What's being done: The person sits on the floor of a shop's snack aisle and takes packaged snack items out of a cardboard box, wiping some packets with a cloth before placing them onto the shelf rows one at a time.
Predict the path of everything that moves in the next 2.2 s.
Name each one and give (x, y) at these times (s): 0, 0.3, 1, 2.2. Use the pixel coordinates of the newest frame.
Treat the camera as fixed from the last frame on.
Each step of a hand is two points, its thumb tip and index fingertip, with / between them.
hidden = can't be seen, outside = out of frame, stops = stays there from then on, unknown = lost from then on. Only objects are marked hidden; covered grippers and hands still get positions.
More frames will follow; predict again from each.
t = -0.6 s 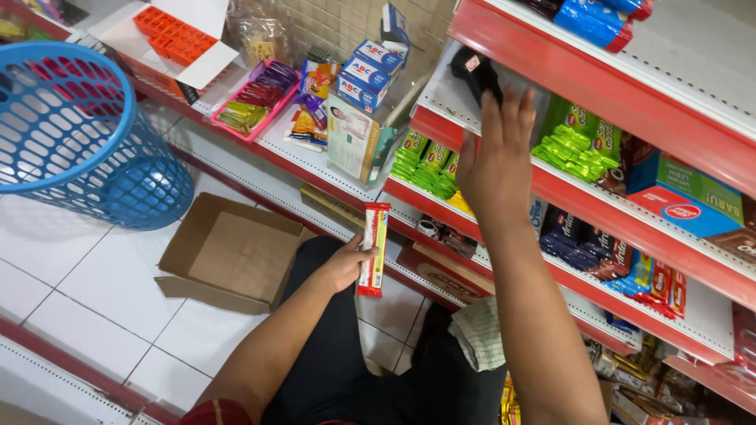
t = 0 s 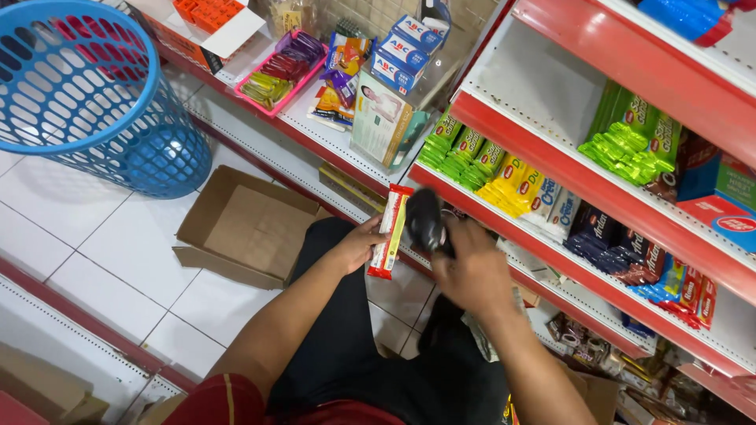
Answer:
red and yellow snack packet: (390, 231) (395, 231) (409, 235) (601, 331)
black handheld barcode scanner: (430, 229) (409, 288) (534, 58) (503, 64)
left hand: (390, 235)/(394, 216) (394, 237)/(399, 215) (394, 245)/(411, 223) (550, 339)/(545, 329)
right hand: (436, 257)/(447, 215) (418, 307)/(424, 284) (522, 92)/(545, 49) (588, 374)/(591, 359)

